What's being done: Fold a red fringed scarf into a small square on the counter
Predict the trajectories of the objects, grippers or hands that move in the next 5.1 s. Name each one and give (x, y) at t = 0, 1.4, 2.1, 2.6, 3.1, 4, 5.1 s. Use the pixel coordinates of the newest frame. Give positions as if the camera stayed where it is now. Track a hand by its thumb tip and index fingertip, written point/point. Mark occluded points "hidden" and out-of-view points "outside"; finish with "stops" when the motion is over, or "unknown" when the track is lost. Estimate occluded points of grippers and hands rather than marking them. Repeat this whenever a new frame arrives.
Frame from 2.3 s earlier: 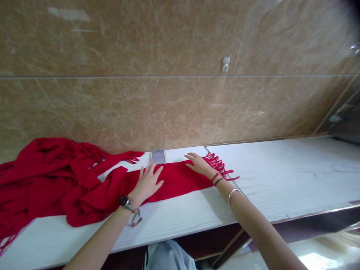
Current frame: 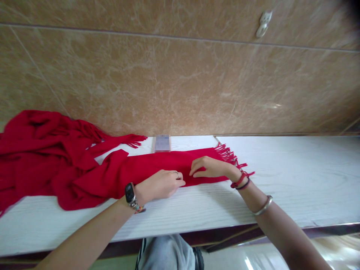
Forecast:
left hand: (178, 187)/(182, 188) (181, 193)/(188, 192) (176, 177)/(186, 176) (186, 185)/(191, 173) unknown
right hand: (194, 177)/(190, 181) (187, 159)/(183, 154) (197, 152)/(192, 152) (196, 152)/(191, 150) (202, 148)/(196, 147) (201, 151)/(201, 145) (202, 160)/(198, 152)

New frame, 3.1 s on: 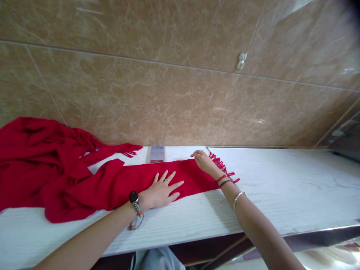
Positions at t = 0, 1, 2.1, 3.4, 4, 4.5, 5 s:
right hand: (195, 158)/(190, 158) (195, 161)/(194, 155) (196, 170)/(192, 162) (197, 175)/(193, 165) (216, 180)/(211, 174) (199, 169)/(201, 168) (225, 168)/(221, 165)

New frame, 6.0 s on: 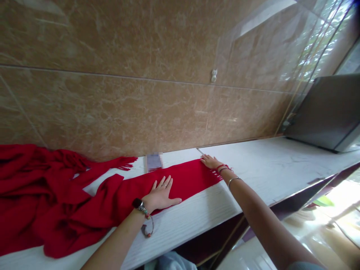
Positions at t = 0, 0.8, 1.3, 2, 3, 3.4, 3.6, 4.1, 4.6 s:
red fringed scarf: (114, 201) (111, 204) (113, 203) (110, 202) (111, 204) (110, 204) (113, 204) (115, 203) (126, 197)

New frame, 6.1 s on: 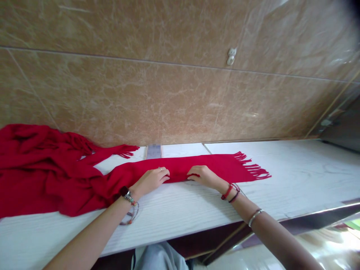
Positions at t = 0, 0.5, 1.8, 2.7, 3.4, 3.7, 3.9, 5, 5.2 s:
left hand: (168, 177)/(169, 177) (169, 180)/(171, 177) (166, 190)/(171, 192) (171, 191)/(174, 178) (171, 194)/(165, 172) unknown
right hand: (187, 177)/(186, 178) (187, 180)/(184, 176) (190, 185)/(184, 186) (192, 185)/(185, 175) (190, 166)/(187, 161) (218, 159)/(214, 156) (205, 160)/(202, 153) (200, 189)/(194, 186) (203, 186)/(200, 186)

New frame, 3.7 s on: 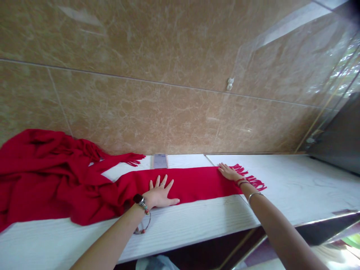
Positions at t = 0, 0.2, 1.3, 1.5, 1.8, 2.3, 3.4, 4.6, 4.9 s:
red fringed scarf: (128, 187) (127, 189) (134, 186) (132, 182) (139, 181) (143, 180) (164, 184) (115, 191) (119, 190)
right hand: (220, 170)/(216, 167) (209, 170)/(206, 164) (208, 198)/(202, 195) (210, 194)/(207, 194) (209, 195)/(209, 198) (222, 186)/(218, 187) (257, 190)/(247, 184) (180, 176)/(174, 172) (183, 183)/(178, 177)

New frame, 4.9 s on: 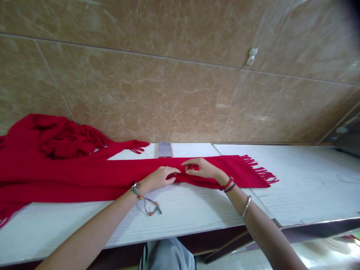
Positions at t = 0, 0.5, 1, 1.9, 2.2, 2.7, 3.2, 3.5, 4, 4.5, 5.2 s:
red fringed scarf: (121, 177) (119, 178) (118, 178) (133, 176) (131, 176) (133, 176) (133, 177) (131, 177) stops
left hand: (175, 178)/(182, 174) (175, 175)/(180, 172) (184, 182)/(189, 173) (208, 179)/(212, 176) (209, 183)/(213, 176) (204, 180)/(208, 181) (194, 179)/(202, 180) (195, 179)/(199, 180) (197, 178)/(199, 175) (201, 179)/(202, 178) (203, 181)/(204, 179)
right hand: (187, 172)/(182, 166) (214, 183)/(209, 172) (225, 180)/(221, 175) (228, 176)/(225, 172) (233, 177)/(227, 174) (241, 181)/(234, 179) (243, 181)/(234, 177) (232, 182)/(223, 179) (219, 179)/(216, 178) (218, 180)/(217, 178) (219, 179)/(216, 181)

